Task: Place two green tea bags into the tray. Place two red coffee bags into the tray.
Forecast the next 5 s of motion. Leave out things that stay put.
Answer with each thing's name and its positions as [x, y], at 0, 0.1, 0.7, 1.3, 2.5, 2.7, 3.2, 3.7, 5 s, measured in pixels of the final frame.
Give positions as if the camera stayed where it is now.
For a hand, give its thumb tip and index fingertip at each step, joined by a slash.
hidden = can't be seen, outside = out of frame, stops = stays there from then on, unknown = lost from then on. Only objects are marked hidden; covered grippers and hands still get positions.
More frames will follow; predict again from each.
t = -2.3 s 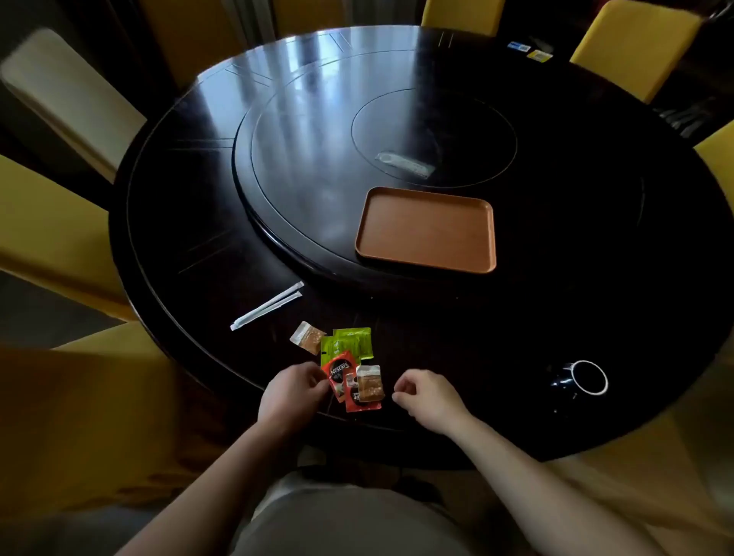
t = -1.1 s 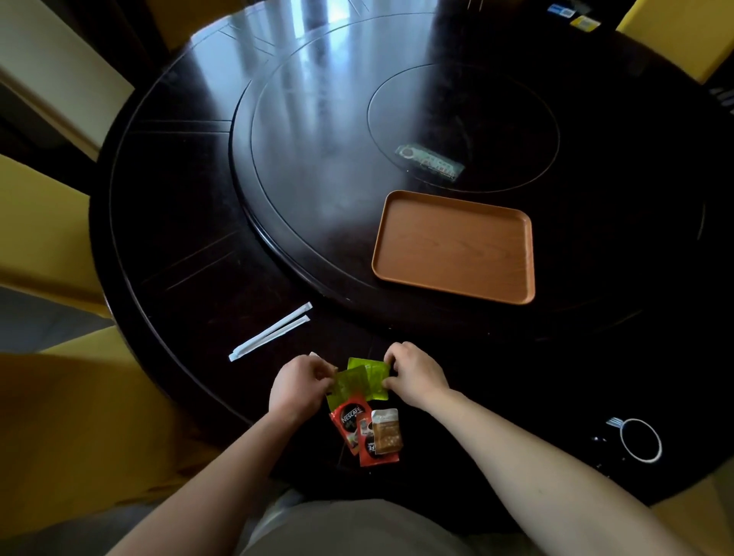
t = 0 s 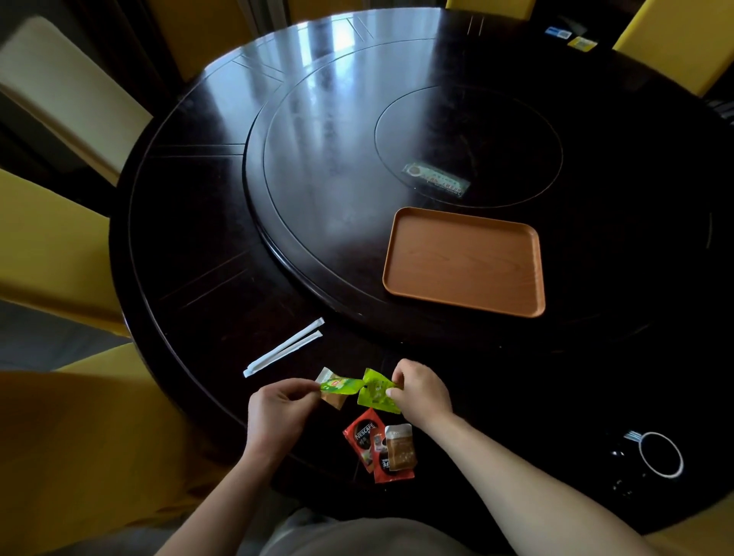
green tea bag: [341, 385] [343, 394] [376, 337] [429, 252] [420, 234] [415, 231] stops
green tea bag: [380, 391] [386, 388] [448, 333] [481, 241] [454, 245] [449, 237] [444, 229] stops
left hand: [317, 393]/[322, 388] [318, 390]/[323, 386] [354, 334]/[350, 323] [412, 243]/[414, 239] [417, 268]/[419, 257] [410, 266]/[413, 254] [413, 260]/[413, 251] [418, 255]/[416, 247] [348, 404]/[350, 388]
right hand: [390, 391]/[397, 386] [395, 392]/[402, 385] [459, 336]/[458, 327] [489, 252]/[488, 246] [455, 263]/[459, 250] [449, 255]/[451, 242] [445, 245]/[447, 233] [444, 244]/[447, 230] [402, 396]/[401, 384]

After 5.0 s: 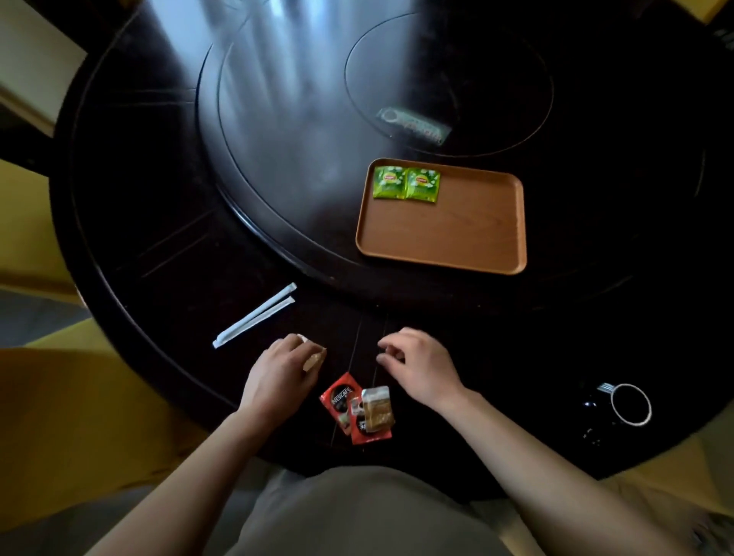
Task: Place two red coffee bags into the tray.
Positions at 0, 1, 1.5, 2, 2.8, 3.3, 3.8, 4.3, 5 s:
red coffee bag: [341, 399] [350, 394] [354, 359] [377, 294] [393, 220] [391, 218] [382, 212] [385, 209] [387, 209]
red coffee bag: [366, 423] [405, 380] [427, 349] [462, 308] [442, 225] [424, 228] [426, 225] [422, 217] [419, 218]
left hand: [322, 372]/[323, 355] [340, 390]/[331, 381] [340, 351]/[337, 343] [364, 284]/[364, 277] [392, 207]/[387, 197] [399, 251]/[405, 237] [388, 240]/[391, 230] [393, 238]/[396, 224] [396, 232]/[397, 226]
right hand: [376, 361]/[377, 349] [414, 364]/[421, 364] [442, 338]/[445, 331] [478, 306]/[487, 302] [447, 229]/[459, 225] [433, 241]/[428, 224] [429, 239]/[432, 221] [423, 231]/[426, 215] [422, 231]/[425, 215]

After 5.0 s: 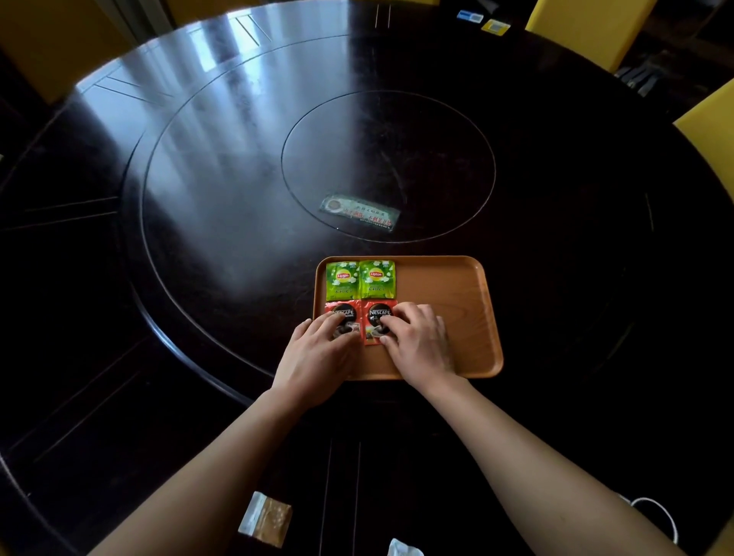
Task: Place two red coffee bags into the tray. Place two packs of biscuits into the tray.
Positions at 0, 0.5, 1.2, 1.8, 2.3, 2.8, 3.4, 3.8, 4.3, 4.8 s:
pack of biscuits: [266, 519] [266, 519] [266, 519] [267, 529] [278, 541] [319, 510] [287, 424] [271, 441] [290, 407] [356, 380]
pack of biscuits: [405, 549] [405, 549] [405, 549] outside [404, 550] [415, 488] [364, 364] [342, 358] [340, 361] [343, 366]
left hand: [354, 351]/[356, 337] [349, 356]/[355, 335] [280, 529]/[284, 495] [272, 540]/[258, 515] [288, 553]/[276, 532] [316, 500]/[316, 498] [283, 418]/[285, 416] [266, 434]/[270, 432] [286, 398]/[287, 397] [352, 367]/[342, 351]
right hand: [384, 338]/[385, 318] [382, 334]/[387, 314] [393, 509]/[391, 485] outside/[404, 555] outside [433, 490]/[430, 492] [379, 360]/[378, 362] [364, 352]/[363, 353] [364, 355]/[364, 349] [372, 397]/[365, 361]

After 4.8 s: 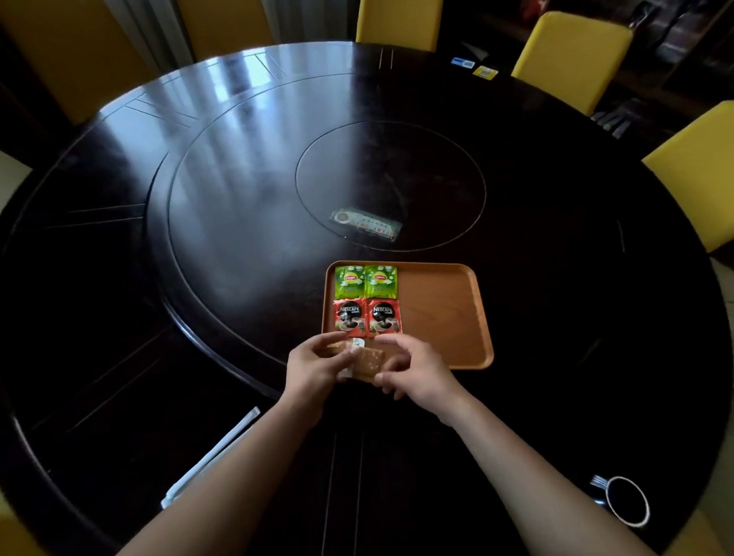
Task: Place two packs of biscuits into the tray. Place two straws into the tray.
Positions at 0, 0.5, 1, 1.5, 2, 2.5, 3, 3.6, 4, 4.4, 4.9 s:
pack of biscuits: [364, 363] [385, 351] [392, 350] [387, 352] stops
white paper-wrapped straw: [213, 452] [213, 452] [213, 452] [213, 452] [213, 452] [213, 452] [213, 452] [211, 450] [201, 448] [187, 461] [188, 469]
white paper-wrapped straw: [203, 469] [203, 469] [203, 469] [203, 469] [203, 469] [203, 469] [203, 469] [212, 463] [213, 465] [214, 478] [241, 448]
left hand: [361, 351]/[352, 338] [370, 329]/[367, 323] [337, 387]/[347, 358] [344, 387]/[352, 358] [347, 387]/[353, 359] [347, 385]/[353, 357] [300, 401]/[300, 378] [199, 473]/[197, 466] [188, 464]/[187, 473] [176, 488]/[174, 491] [186, 499]/[183, 501]
right hand: [378, 377]/[373, 346] [394, 352]/[392, 332] [406, 350]/[414, 350] [390, 354]/[398, 342] [389, 354]/[399, 343] [389, 352]/[400, 343] [393, 373]/[397, 371] [238, 467]/[229, 452] [238, 459]/[227, 443] [247, 460]/[243, 461] [266, 468]/[259, 468]

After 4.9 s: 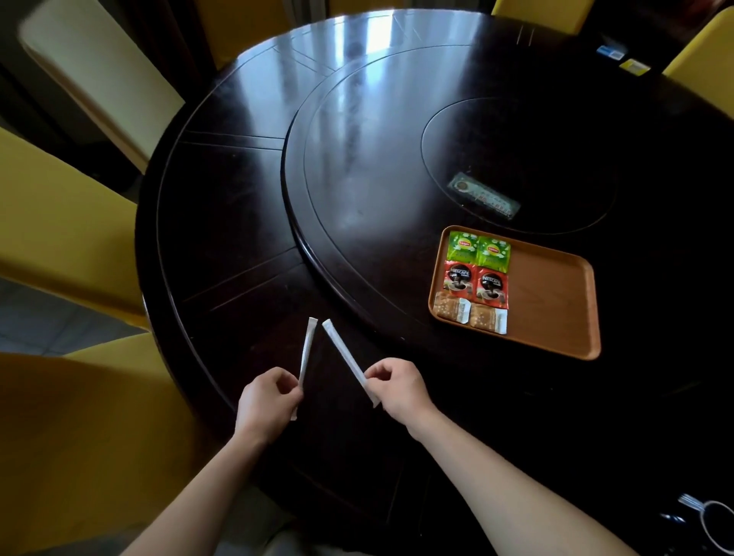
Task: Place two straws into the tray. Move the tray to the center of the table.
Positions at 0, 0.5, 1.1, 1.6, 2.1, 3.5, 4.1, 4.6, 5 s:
white paper-wrapped straw: [304, 367] [407, 356] [547, 313] [562, 294] [551, 292] [535, 290] stops
white paper-wrapped straw: [351, 362] [436, 356] [564, 344] [575, 302] [565, 295] stops
brown rectangular tray: [515, 291] [515, 291] [515, 291] [515, 291] [515, 291] [515, 291] [514, 291] [514, 290] [513, 264]
left hand: [299, 390]/[299, 390] [393, 376]/[392, 376] [510, 334]/[509, 337] [529, 312]/[532, 317] [536, 324]/[536, 304] [506, 318]/[509, 304] [436, 288]/[425, 284] [433, 290]/[436, 288] [432, 262]/[435, 260]
right hand: [370, 385]/[364, 383] [441, 378]/[442, 377] [556, 368]/[559, 362] [567, 320]/[571, 316] [560, 323]/[562, 304] [566, 321]/[569, 313] [607, 334]/[612, 334] [593, 331]/[594, 334] [593, 304]/[592, 307]

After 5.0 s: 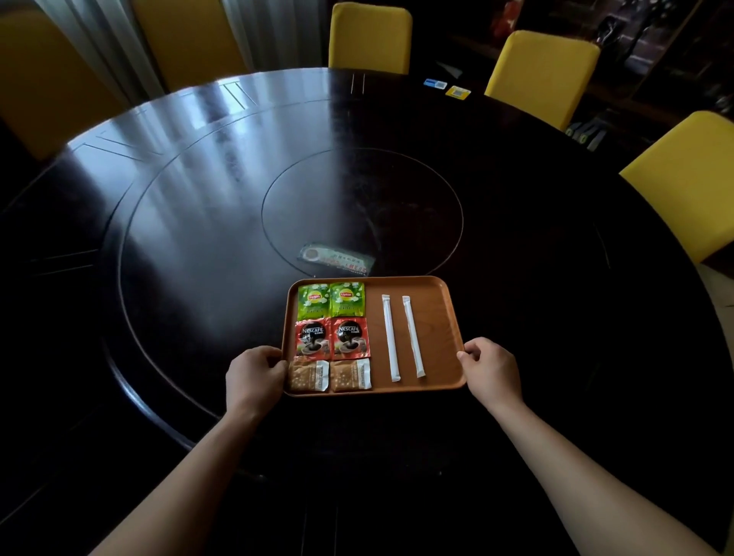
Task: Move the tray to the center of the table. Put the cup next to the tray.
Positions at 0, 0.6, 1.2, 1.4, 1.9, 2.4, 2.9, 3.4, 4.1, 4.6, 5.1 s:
brown rectangular tray: [372, 335] [369, 247] [365, 236] [365, 238] [364, 235] [360, 211] [361, 200] stops
black cup: outside outside outside outside outside outside outside outside outside outside [645, 553]
left hand: [282, 362]/[288, 357] [292, 264]/[298, 266] [295, 250]/[299, 250] [296, 248]/[293, 245] [314, 272]/[301, 253] [313, 244]/[303, 230] [314, 230]/[307, 220] [311, 238]/[297, 219] [402, 400]/[401, 367] [411, 400]/[409, 363] [411, 398]/[409, 362]
right hand: [461, 352]/[462, 354] [444, 261]/[446, 264] [434, 248]/[436, 251] [431, 251]/[435, 256] [419, 272]/[435, 265] [412, 243]/[426, 241] [411, 230]/[425, 227] [420, 229]/[436, 222] [586, 493]/[583, 490] outside outside

